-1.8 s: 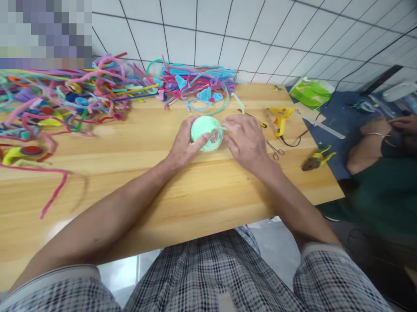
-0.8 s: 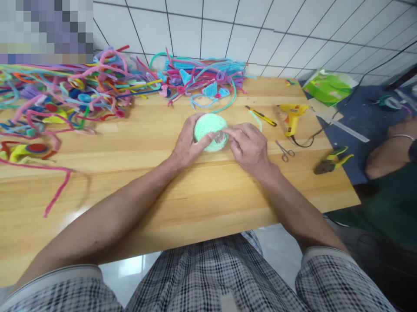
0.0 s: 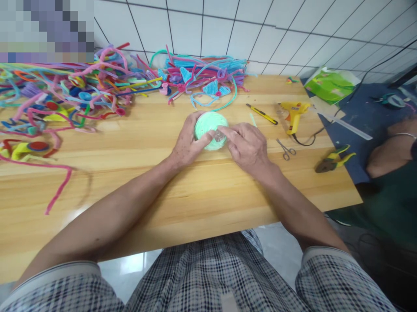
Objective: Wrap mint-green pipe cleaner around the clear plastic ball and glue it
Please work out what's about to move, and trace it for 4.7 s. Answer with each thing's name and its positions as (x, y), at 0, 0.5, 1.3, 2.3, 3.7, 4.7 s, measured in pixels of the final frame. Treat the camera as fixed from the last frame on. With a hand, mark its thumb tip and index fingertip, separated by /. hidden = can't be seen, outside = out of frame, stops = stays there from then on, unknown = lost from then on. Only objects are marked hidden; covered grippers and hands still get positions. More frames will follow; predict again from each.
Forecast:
right hand: (229, 137)/(214, 129) (224, 140)/(214, 129) (218, 141)/(215, 130) stops

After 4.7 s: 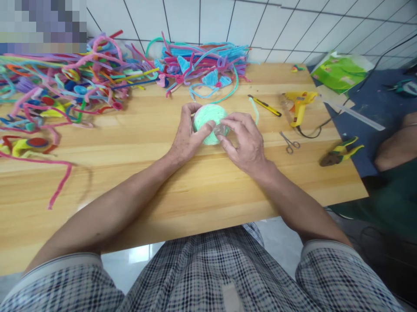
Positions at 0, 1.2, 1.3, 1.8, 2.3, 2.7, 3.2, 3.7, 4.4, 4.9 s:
left hand: (213, 124)/(202, 109) (216, 129)/(211, 109) (216, 131)/(211, 109) (213, 130)/(210, 109) (211, 128)/(210, 109) (216, 124)/(207, 110) (215, 127)/(203, 112) (215, 127)/(208, 109) stops
right hand: (219, 136)/(217, 123) (231, 129)/(218, 129) (230, 128)/(218, 130) (229, 129)/(223, 130) (227, 129)/(221, 129) (228, 130)/(220, 131) (229, 131)/(224, 132) (229, 131)/(221, 131) (227, 133)/(218, 130) (227, 133)/(218, 130)

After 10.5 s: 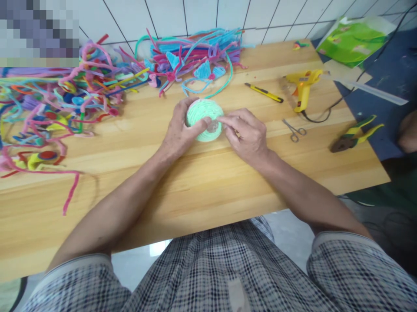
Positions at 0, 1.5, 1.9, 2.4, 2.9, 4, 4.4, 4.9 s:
ball wrapped in mint-green pipe cleaner: (205, 120) (200, 118) (201, 119) (203, 119) (203, 118) (200, 115) (195, 113) (198, 113)
yellow hot glue gun: (304, 83) (304, 83) (304, 83) (304, 83) (304, 83) (302, 81) (248, 105) (234, 121)
right hand: (227, 124)/(213, 121) (212, 133)/(212, 116) (209, 131)/(210, 115) (210, 131)/(210, 117) (224, 121)/(229, 104) (289, 84)/(293, 87) (244, 117)/(243, 114) (237, 131)/(232, 124)

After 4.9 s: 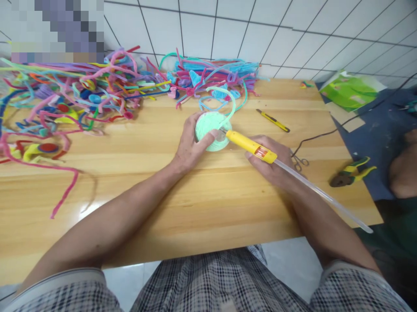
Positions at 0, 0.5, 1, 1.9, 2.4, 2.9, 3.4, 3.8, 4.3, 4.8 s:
right hand: (248, 153)/(244, 146) (249, 152)/(247, 149) (250, 151)/(253, 152) (251, 150)/(255, 152) (250, 151)/(257, 152) (251, 150)/(260, 153) stops

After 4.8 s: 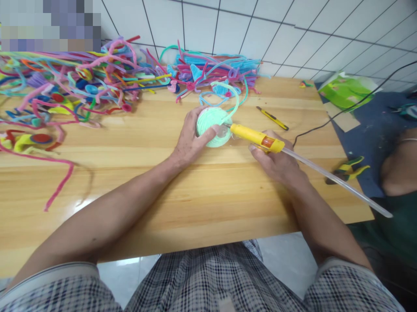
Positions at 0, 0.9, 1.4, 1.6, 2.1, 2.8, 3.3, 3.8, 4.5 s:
yellow hot glue gun: (259, 139) (259, 139) (330, 100) (310, 117) stops
right hand: (251, 147)/(262, 149) (251, 147)/(260, 149) (304, 111)/(300, 116) (301, 122)/(300, 121) (286, 129)/(286, 124) (239, 129)/(226, 127) (239, 132)/(224, 128) (237, 131)/(223, 128) (235, 135)/(219, 131)

